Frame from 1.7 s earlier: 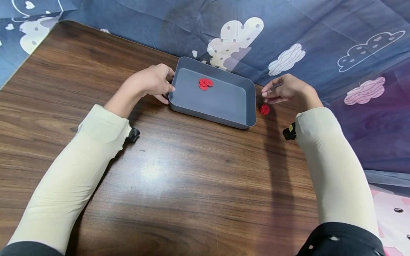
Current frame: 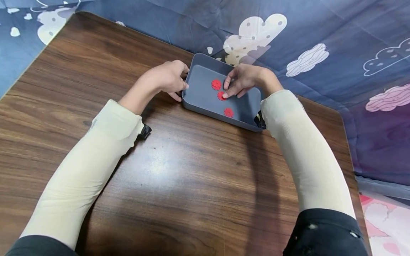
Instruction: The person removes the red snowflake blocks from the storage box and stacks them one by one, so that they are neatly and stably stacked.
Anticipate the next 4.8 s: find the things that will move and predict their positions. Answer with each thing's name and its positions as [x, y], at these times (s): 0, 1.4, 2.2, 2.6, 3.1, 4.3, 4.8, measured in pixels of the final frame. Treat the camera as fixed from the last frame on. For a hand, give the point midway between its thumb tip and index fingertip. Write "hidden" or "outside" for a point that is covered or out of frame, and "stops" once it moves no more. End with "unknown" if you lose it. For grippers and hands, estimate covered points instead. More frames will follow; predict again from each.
red snowflake block: [222, 95] [230, 93] [253, 89] [269, 92] [284, 102] [281, 110] [280, 110]
right hand: [230, 93] [235, 92] [259, 89] [276, 91] [293, 101] [292, 108] [277, 96]

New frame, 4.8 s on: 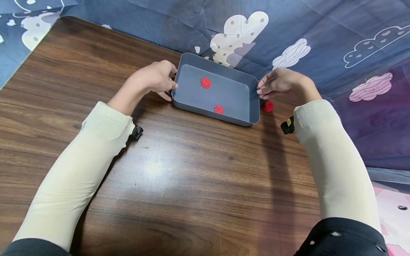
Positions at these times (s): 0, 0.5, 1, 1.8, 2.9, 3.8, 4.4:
red snowflake block: [218, 109] [218, 109] [218, 110] [223, 95] [233, 88] [262, 89] [271, 99]
right hand: [264, 92] [242, 95] [228, 99] [230, 94] [241, 88] [270, 89] [280, 99]

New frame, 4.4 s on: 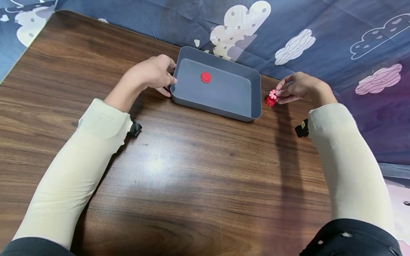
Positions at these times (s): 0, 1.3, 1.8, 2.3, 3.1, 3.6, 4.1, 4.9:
red snowflake block: [206, 78] [206, 78] [206, 78] [204, 76] [210, 76] [221, 74] [242, 71] [275, 81]
right hand: [283, 94] [244, 76] [214, 73] [210, 79] [216, 76] [227, 74] [249, 69] [283, 80]

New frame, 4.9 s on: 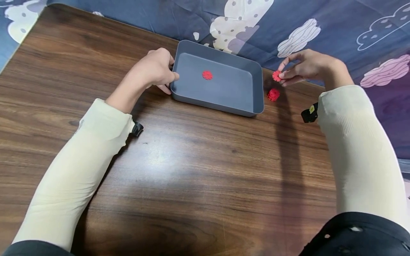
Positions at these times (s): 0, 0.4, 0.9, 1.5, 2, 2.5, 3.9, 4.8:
red snowflake block: [277, 75] [282, 85] [277, 91] [274, 93] stops
red snowflake block: [208, 75] [208, 75] [208, 75] [208, 75] [208, 75] [208, 75] [205, 74] [217, 67]
right hand: [286, 74] [291, 83] [288, 90] [285, 89] [261, 70] [228, 73] [212, 75] [224, 66]

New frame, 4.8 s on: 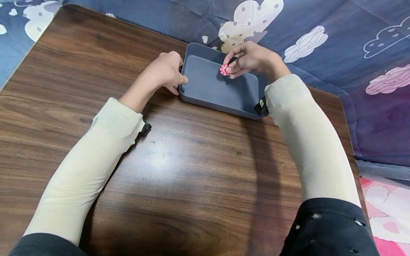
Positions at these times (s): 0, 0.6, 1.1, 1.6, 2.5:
red snowflake block: [225, 70] [250, 69] [272, 75] [285, 88] [282, 95]
right hand: [232, 69] [257, 68] [279, 73] [293, 88] [291, 94]

